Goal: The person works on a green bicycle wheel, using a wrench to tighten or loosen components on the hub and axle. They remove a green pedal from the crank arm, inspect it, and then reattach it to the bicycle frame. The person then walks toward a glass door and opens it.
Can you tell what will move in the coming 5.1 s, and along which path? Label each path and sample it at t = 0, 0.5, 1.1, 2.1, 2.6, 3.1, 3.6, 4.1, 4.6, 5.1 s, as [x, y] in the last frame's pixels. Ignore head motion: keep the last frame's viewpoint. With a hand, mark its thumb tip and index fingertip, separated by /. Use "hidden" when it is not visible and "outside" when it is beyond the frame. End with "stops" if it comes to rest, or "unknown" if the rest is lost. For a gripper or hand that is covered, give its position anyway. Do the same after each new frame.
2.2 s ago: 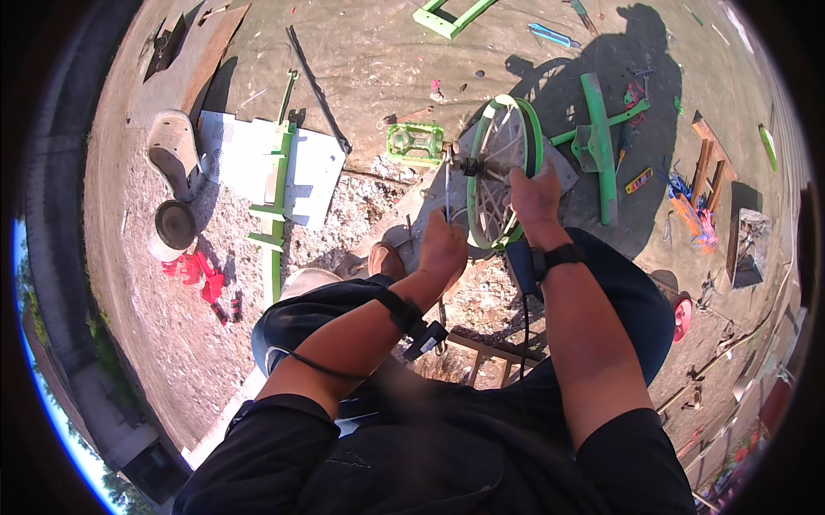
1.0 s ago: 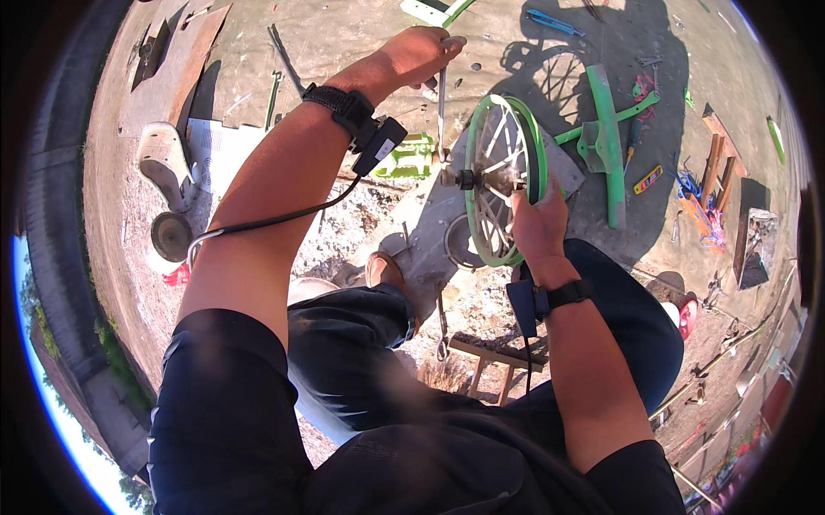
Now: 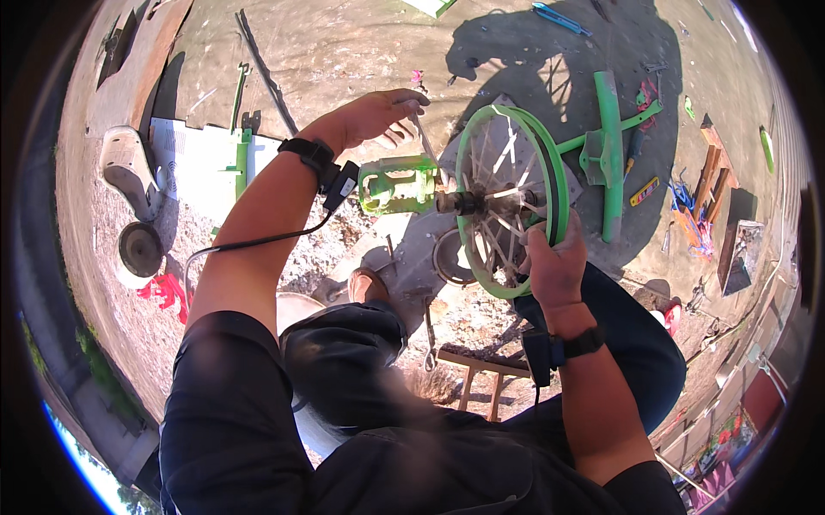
metal wrench: [427, 144] [429, 230] [500, 199] [453, 100] [482, 106] [445, 133] [442, 203] [468, 239] [477, 96] [427, 121]
green pedal: [397, 185] [398, 181] hidden [400, 163] [424, 166] [421, 160] [419, 162] [414, 150] [414, 149] [417, 158]
left hand: [417, 106]/[424, 108] [407, 265]/[423, 260] [481, 198]/[514, 192] [442, 91]/[459, 86] [471, 109]/[485, 100] [426, 130]/[447, 110] [438, 208]/[440, 225] [489, 280]/[489, 218] [508, 50]/[483, 51] [420, 69]/[423, 84]
right hand: [535, 228]/[543, 214] [537, 226]/[543, 213] [536, 210]/[541, 201] [540, 210]/[544, 190] [550, 227]/[555, 214] [554, 227]/[559, 217] [553, 224]/[558, 213] [547, 218]/[553, 203] [543, 222]/[549, 212] [552, 228]/[557, 215]

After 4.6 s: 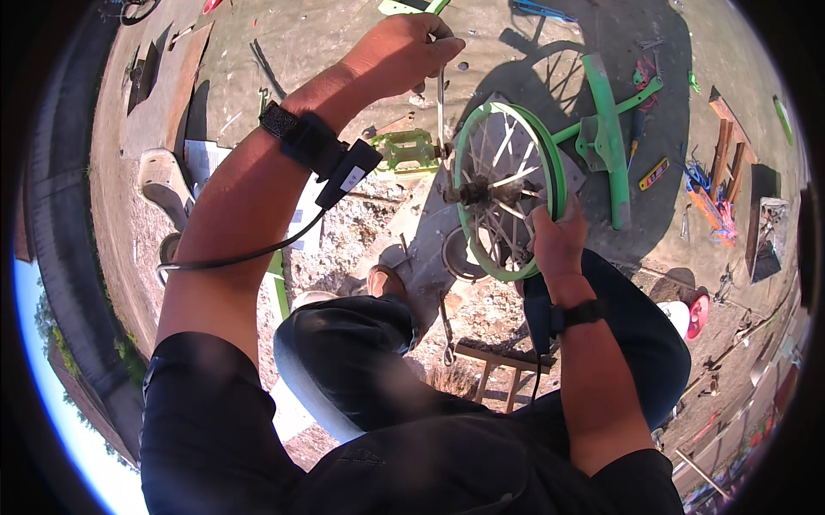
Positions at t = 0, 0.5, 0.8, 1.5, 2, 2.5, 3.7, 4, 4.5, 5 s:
metal wrench: [441, 98] [422, 126] [426, 120] [441, 99] [428, 197] [424, 111] hidden hidden hidden hidden
green pedal: [406, 152] [408, 161] [410, 161] [408, 154] [406, 158] [411, 158] [404, 151] [402, 150] [405, 139] [386, 142]
left hand: [458, 52]/[443, 57] [408, 80]/[414, 93] [410, 169]/[417, 179] [435, 88]/[460, 77] [401, 224]/[423, 213] [394, 104]/[419, 85] [405, 139]/[397, 147] [388, 130]/[386, 135] [427, 170]/[436, 146] [432, 163]/[433, 145]

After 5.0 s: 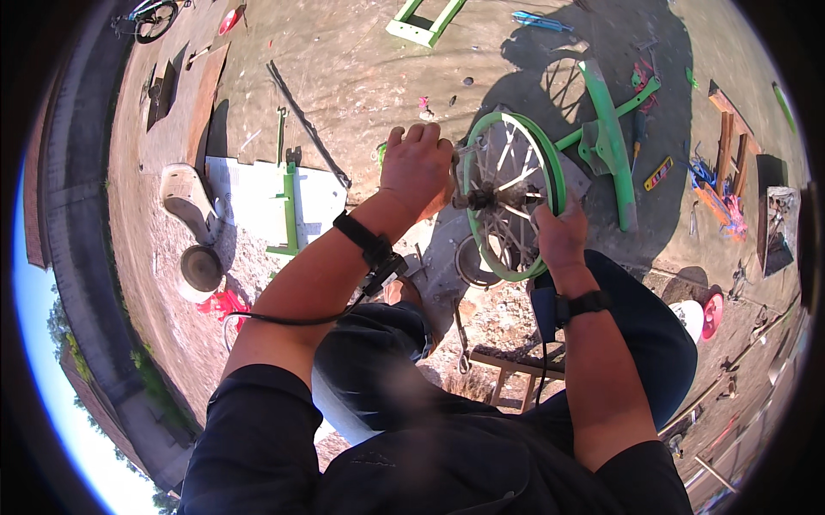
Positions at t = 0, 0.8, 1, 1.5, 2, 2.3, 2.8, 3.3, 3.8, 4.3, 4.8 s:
green spoked wheel: [513, 196] [510, 197] [508, 196] [516, 192] [521, 190] [522, 189] [466, 264] stops
green pedal: [397, 153] [385, 159] [386, 213] [449, 224] [405, 234] [387, 244] [365, 274] [345, 328] [364, 347] [362, 359] [351, 367]
left hand: [440, 172]/[440, 155] [439, 167]/[435, 160] [424, 186]/[413, 182] [438, 214]/[451, 196] [354, 228]/[367, 192] [324, 232]/[333, 199] [289, 271]/[309, 225] [255, 302]/[299, 286] [265, 326]/[297, 308] [298, 344]/[284, 322] [277, 348]/[243, 326]
right hand: [539, 205]/[544, 195] [538, 205]/[544, 187] [536, 207]/[543, 188] [541, 197]/[549, 187] [548, 189]/[568, 175] [559, 183]/[586, 165] [402, 291]/[407, 228] [366, 352]/[360, 268] [373, 342]/[391, 242] [358, 347]/[391, 279] [369, 365]/[373, 251]

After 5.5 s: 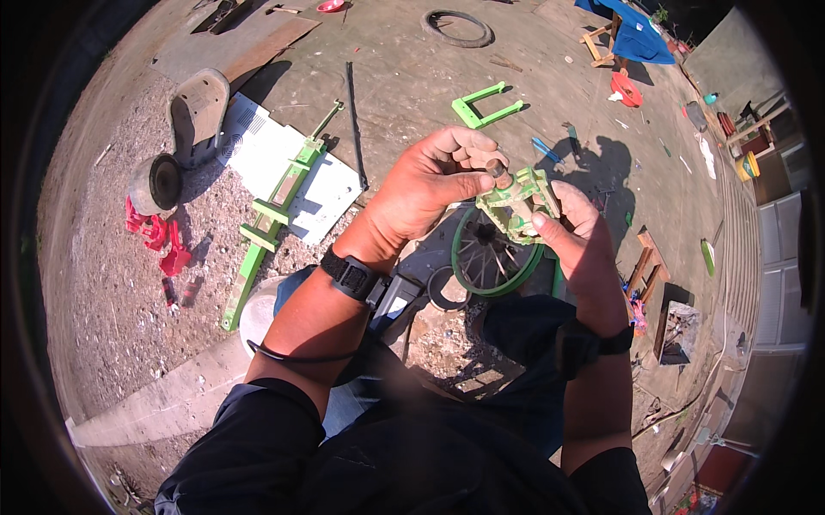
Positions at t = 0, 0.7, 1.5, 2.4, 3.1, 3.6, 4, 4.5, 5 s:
green pedal: [520, 206] [514, 199] [477, 220] [154, 122] outside outside outside outside outside
left hand: [486, 180]/[492, 149] [503, 185]/[512, 174] [486, 217]/[481, 212] [169, 90]/[183, 105] outside outside outside outside outside
right hand: [538, 216]/[534, 186] [527, 216]/[526, 192] [498, 192]/[494, 194] outside outside outside outside outside outside

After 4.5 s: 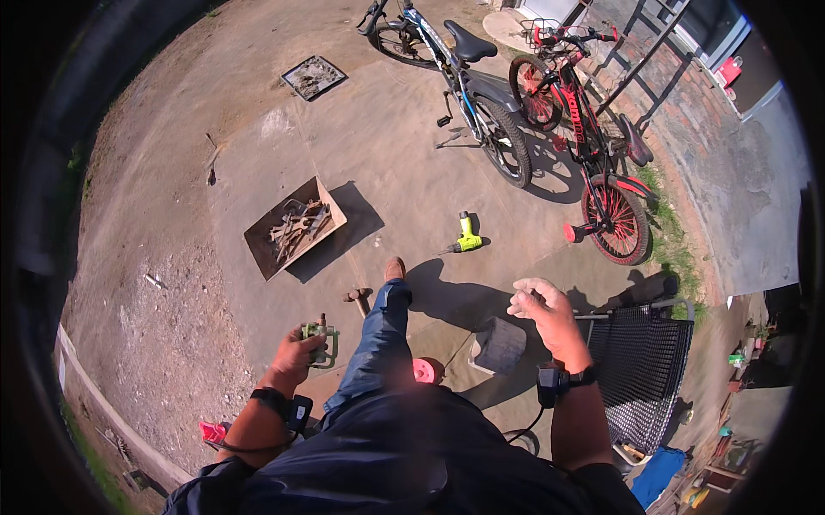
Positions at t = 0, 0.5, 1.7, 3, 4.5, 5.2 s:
green pedal: [318, 345] [342, 158] [423, 79] [448, 84] [455, 81] [457, 79]
left hand: [323, 337]/[322, 330] [346, 155]/[346, 151] [423, 78]/[420, 80] [446, 81]/[445, 86] [457, 76]/[457, 78] [456, 76]/[456, 77]
right hand: [522, 293]/[517, 287] [498, 113]/[498, 119] [483, 52]/[484, 48] [482, 66]/[480, 63] stops

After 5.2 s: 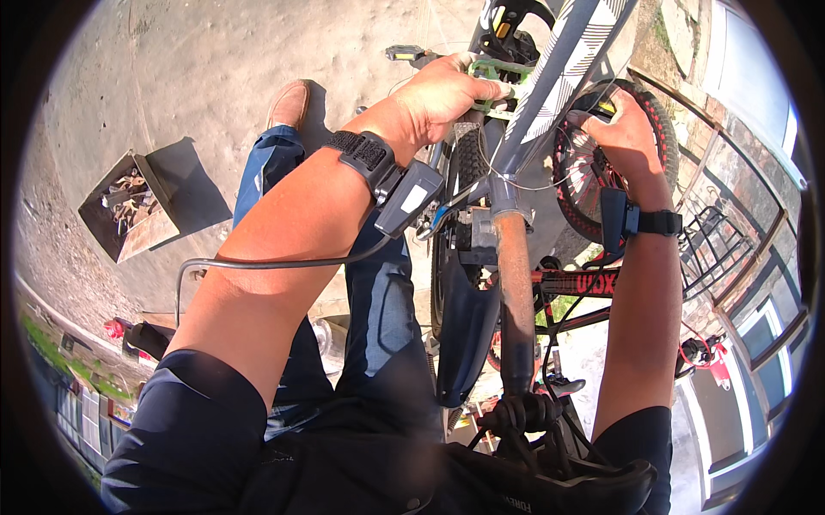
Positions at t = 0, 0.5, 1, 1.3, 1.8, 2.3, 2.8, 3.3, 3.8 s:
green pedal: [500, 88] [503, 87] [499, 88] [497, 87] [362, 108] [239, 251] [178, 296] [104, 374] [127, 460]
left hand: [507, 86]/[506, 74] [511, 91]/[507, 75] [504, 91]/[508, 72] [503, 89]/[506, 70] [351, 108]/[354, 92] [231, 260]/[229, 233] [168, 306]/[168, 279] [93, 381]/[90, 344] [114, 483]/[92, 413]
right hand: [575, 118]/[601, 95] [577, 116]/[600, 95] [580, 114]/[601, 100] [580, 111]/[601, 97] [586, 119]/[613, 82] [585, 217]/[598, 182] [606, 329]/[613, 309] outside/[379, 500] [169, 498]/[147, 442]

